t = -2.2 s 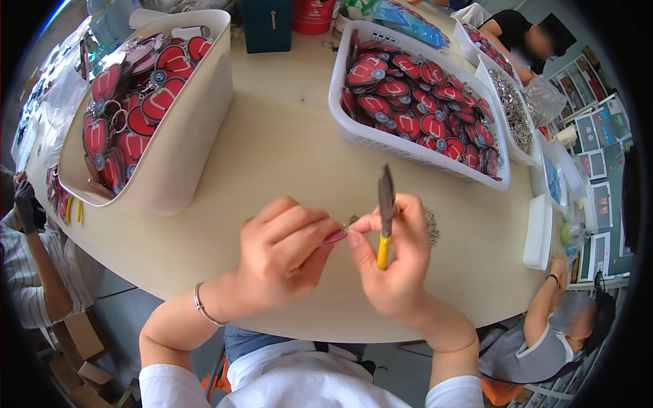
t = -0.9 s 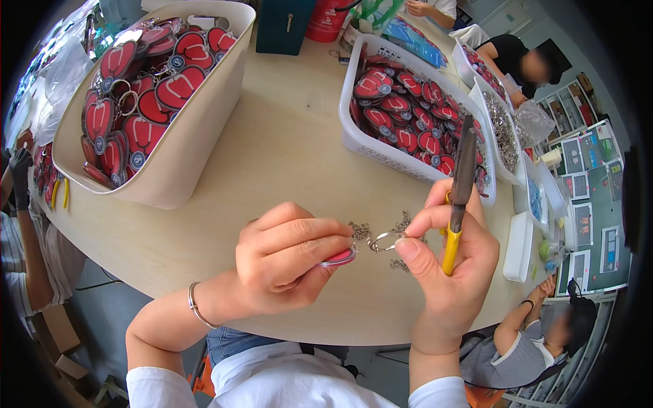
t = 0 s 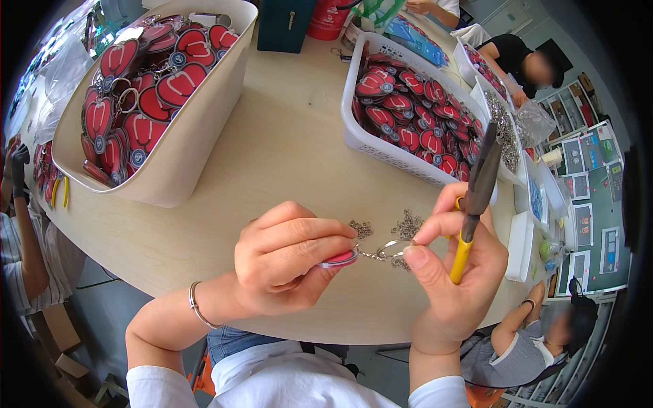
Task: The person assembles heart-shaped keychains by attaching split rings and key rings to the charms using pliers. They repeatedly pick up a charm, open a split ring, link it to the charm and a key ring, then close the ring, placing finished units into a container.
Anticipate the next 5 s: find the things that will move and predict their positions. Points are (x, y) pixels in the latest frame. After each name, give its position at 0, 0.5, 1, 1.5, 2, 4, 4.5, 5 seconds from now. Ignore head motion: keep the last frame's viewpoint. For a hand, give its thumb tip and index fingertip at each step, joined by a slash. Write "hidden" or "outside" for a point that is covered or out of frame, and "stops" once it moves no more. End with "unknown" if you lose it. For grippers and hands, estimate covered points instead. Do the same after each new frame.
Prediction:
yellow-handled pliers: (473, 212) (401, 279) (393, 294) (390, 302) (391, 300) (443, 131) (388, 269) (384, 278)
red heart charm: (338, 258) (326, 292) (320, 288) (319, 294) (316, 295) (329, 286) (311, 285) (310, 288)
metal key ring with chain: (392, 250) (351, 269) hidden hidden hidden hidden hidden hidden
left hand: (334, 252)/(348, 244) (314, 265)/(337, 265) (316, 274)/(334, 278) (321, 278)/(333, 285) (315, 281)/(331, 290) (308, 266)/(338, 263) (325, 287)/(339, 276) (334, 292)/(337, 282)
right hand: (400, 250)/(419, 234) (371, 307)/(404, 288) (371, 310)/(402, 297) (375, 308)/(404, 305) (382, 301)/(408, 298) (431, 155)/(447, 145) (365, 294)/(395, 269) (360, 293)/(388, 272)

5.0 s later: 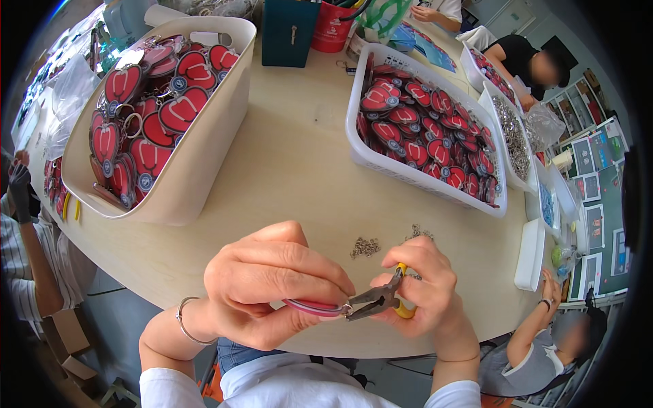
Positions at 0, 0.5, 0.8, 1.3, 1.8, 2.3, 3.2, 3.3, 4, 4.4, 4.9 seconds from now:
yellow-handled pliers: (389, 296) (450, 148) (420, 130) (418, 201) (409, 221) (413, 216) (350, 196) (353, 195) (397, 226) (407, 247) (416, 248)
red heart charm: (313, 307) (83, 121) (103, 109) (130, 94) stops
red heart charm: hidden hidden hidden (371, 235) (342, 240) (341, 241) (321, 214) (326, 221) (343, 258) (343, 261) (327, 254)
left hand: (335, 314)/(337, 305) (110, 119)/(108, 92) (132, 71)/(118, 56) (370, 252)/(366, 214) (347, 236)/(345, 243) (346, 236)/(343, 245) (322, 206)/(325, 210) (328, 214)/(330, 218) (344, 240)/(350, 252) (341, 239)/(351, 257) (353, 269)/(344, 261)
right hand: (364, 310)/(392, 291) (420, 183)/(435, 163) (412, 165)/(426, 145) (389, 233)/(400, 225) (400, 247)/(406, 238) (398, 240)/(404, 227) (354, 223)/(359, 213) (356, 223)/(363, 213) (360, 241)/(374, 231) (370, 252)/(369, 240) (364, 254)/(369, 245)

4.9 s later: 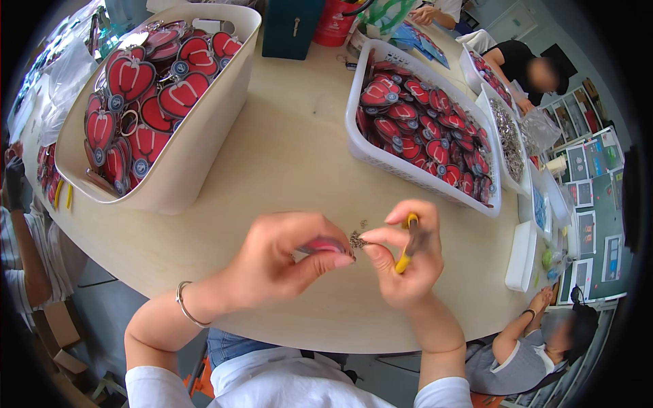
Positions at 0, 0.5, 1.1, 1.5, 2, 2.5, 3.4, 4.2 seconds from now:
yellow-handled pliers: (413, 243) (395, 233) (389, 222) (326, 228) (328, 245) (423, 224) (450, 222) (424, 273)
red heart charm: (324, 246) (341, 267) (325, 235) (253, 176) (298, 207) (324, 241) (346, 265) (337, 276)
metal key ring with chain: hidden hidden hidden (287, 277) (311, 277) (389, 251) (369, 257) (345, 272)
left hand: (350, 262)/(341, 253) (329, 261)/(341, 247) (310, 236)/(322, 222) (261, 176)/(258, 169) (300, 205)/(303, 196) (314, 237)/(326, 228) (319, 261)/(342, 250) (317, 265)/(335, 260)
right hand: (361, 247)/(366, 238) (355, 259)/(365, 245) (338, 228)/(348, 225) (301, 258)/(314, 243) (319, 279)/(333, 268) (389, 256)/(404, 249) (376, 261)/(393, 249) (369, 306)/(399, 282)

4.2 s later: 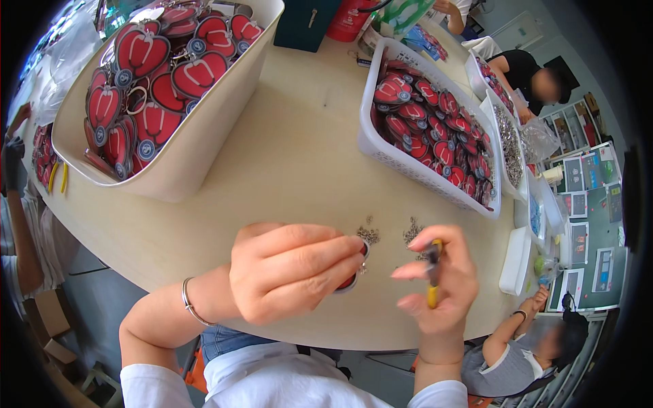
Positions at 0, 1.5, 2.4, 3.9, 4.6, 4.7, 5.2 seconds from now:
yellow-handled pliers: (434, 270) (390, 305) (392, 308) (400, 304) (402, 305) (403, 305) (393, 310)
red heart charm: (351, 271) (348, 280) (350, 277) (342, 316) stops
left hand: (330, 260)/(351, 254) (337, 284)/(340, 288) (337, 289)/(346, 293) (349, 298)/(365, 296) (344, 300)/(364, 306) (344, 300)/(364, 306) (347, 299)/(364, 301)
right hand: (380, 302)/(408, 279) (368, 318)/(405, 311) (370, 316)/(407, 315) (378, 307)/(402, 295) (380, 310)/(401, 288) (381, 309)/(401, 290) (385, 303)/(403, 289)

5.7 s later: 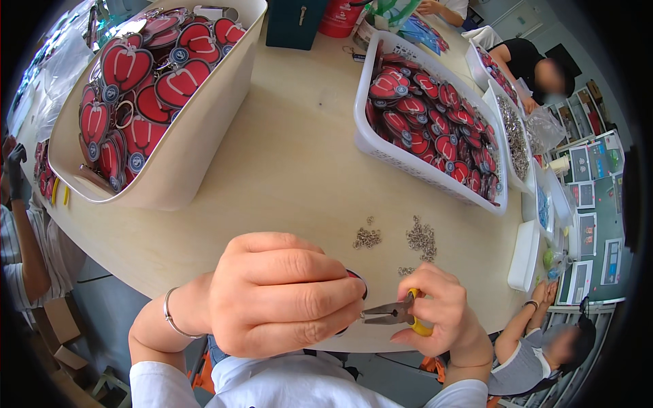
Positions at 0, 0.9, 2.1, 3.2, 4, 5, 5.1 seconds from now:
yellow-handled pliers: (402, 312) (399, 301) (453, 122) (381, 197) (393, 205) (392, 221) (400, 224)
red heart charm: (356, 287) (345, 261) (163, 30) stops
red heart charm: hidden hidden (432, 130) (332, 198) (346, 238) (353, 247) (353, 249)
left hand: (342, 303)/(354, 303) (332, 282)/(338, 288) (348, 207)/(356, 174) (342, 192)/(339, 197) (349, 245)/(348, 239) (341, 245)/(353, 236) (338, 247)/(351, 238)
right hand: (386, 337)/(409, 315) (390, 329)/(412, 312) (439, 136)/(446, 145) (376, 227)/(384, 218) (369, 236)/(372, 233) (373, 246)/(387, 240) (369, 244)/(385, 240)

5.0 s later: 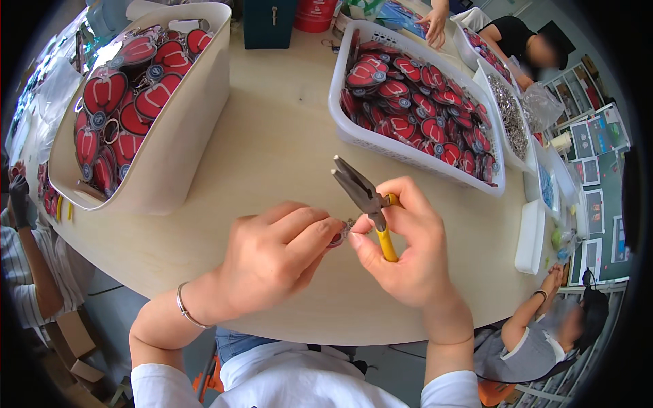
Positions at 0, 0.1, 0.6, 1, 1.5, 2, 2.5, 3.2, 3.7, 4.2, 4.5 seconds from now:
yellow-handled pliers: (374, 209) (383, 212) (331, 192) (288, 213) (428, 193) (428, 211) (439, 209) (390, 292) (382, 302) (378, 306) (373, 306)
red heart charm: (336, 239) (335, 241) (236, 185) (246, 197) (322, 257) (328, 264) (328, 268) (306, 277) (300, 280) (297, 283) (297, 278)
metal key ring with chain: hidden hidden (263, 244) (268, 244) (328, 235) (258, 275) (267, 273) (266, 315) (274, 320) (275, 329) (279, 325)
left hand: (325, 238)/(334, 227) (322, 239)/(332, 229) (252, 186)/(254, 171) (255, 200)/(256, 181) (309, 243)/(316, 241) (317, 254)/(320, 249) (316, 254)/(318, 252) (305, 266)/(314, 274) (293, 272)/(308, 280) (291, 284)/(312, 290) (288, 278)/(306, 284)
right hand: (356, 236)/(370, 229) (352, 234)/(367, 229) (312, 230)/(318, 213) (289, 244)/(292, 225) (369, 228)/(384, 221) (347, 261)/(366, 247) (357, 260)/(376, 246) (367, 317)/(393, 300) (365, 316)/(391, 308) (375, 302)/(386, 305) (369, 307)/(383, 311)

